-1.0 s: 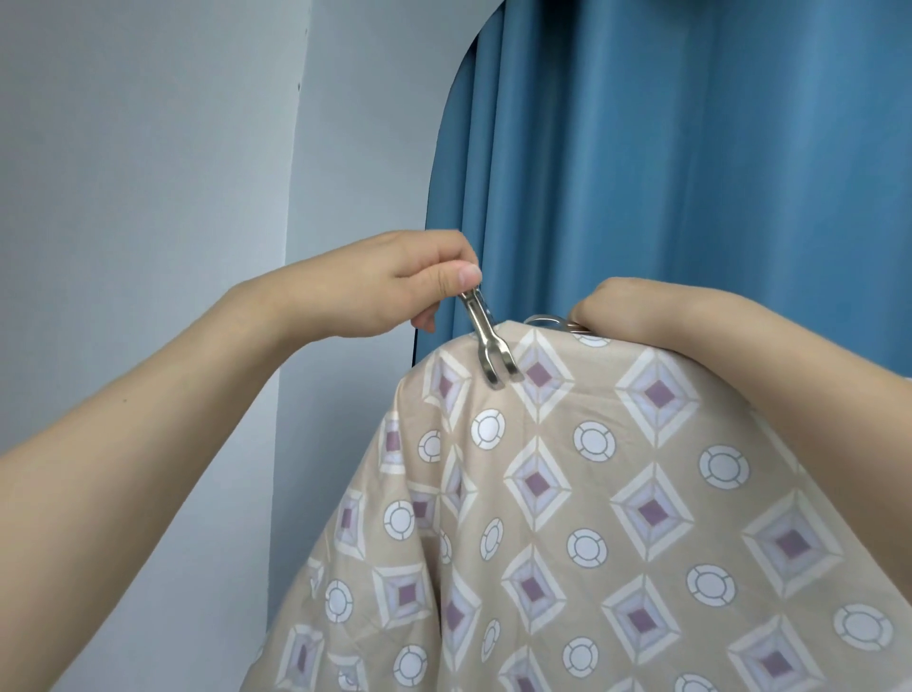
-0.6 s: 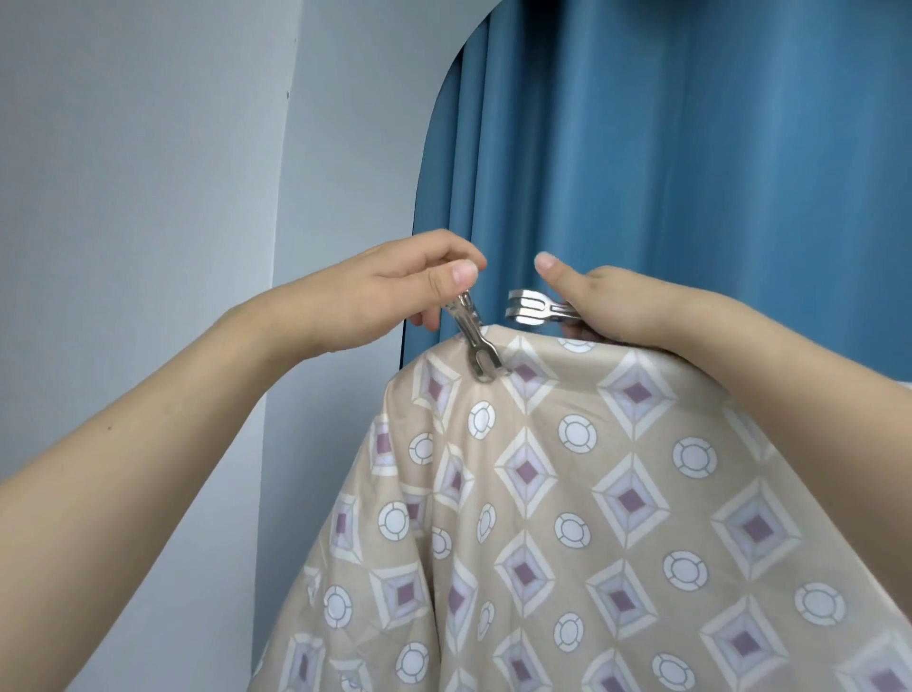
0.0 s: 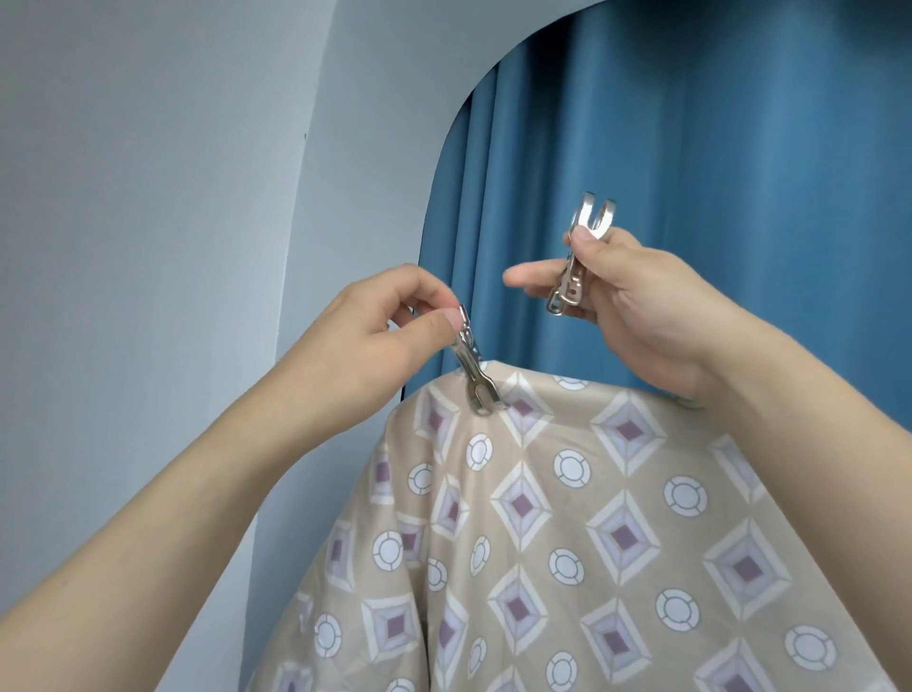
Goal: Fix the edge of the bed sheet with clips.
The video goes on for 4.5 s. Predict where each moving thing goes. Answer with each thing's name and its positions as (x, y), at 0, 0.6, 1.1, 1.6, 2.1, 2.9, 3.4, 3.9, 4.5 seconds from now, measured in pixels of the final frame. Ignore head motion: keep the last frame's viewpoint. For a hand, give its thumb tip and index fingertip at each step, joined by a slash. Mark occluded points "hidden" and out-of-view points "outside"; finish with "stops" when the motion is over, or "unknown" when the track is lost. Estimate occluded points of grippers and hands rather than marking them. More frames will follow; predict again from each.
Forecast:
metal clip: (579, 257) (540, 226) (508, 230) (353, 275) (311, 474) (348, 564) (333, 571) (331, 564) (370, 583)
left hand: (467, 312)/(467, 322) (545, 294)/(506, 278) (474, 233)/(492, 247) (311, 251)/(330, 256) (276, 443)/(299, 452) (334, 537)/(348, 543) (328, 552)/(318, 565) (333, 551)/(324, 543) (404, 447)/(396, 422)
right hand: (571, 231)/(556, 248) (531, 234)/(540, 229) (510, 250)/(500, 250) (451, 334)/(452, 256) (421, 430)/(420, 404) (409, 509)/(408, 501) (406, 470)/(398, 497) (394, 489)/(381, 485) (489, 499)/(454, 444)

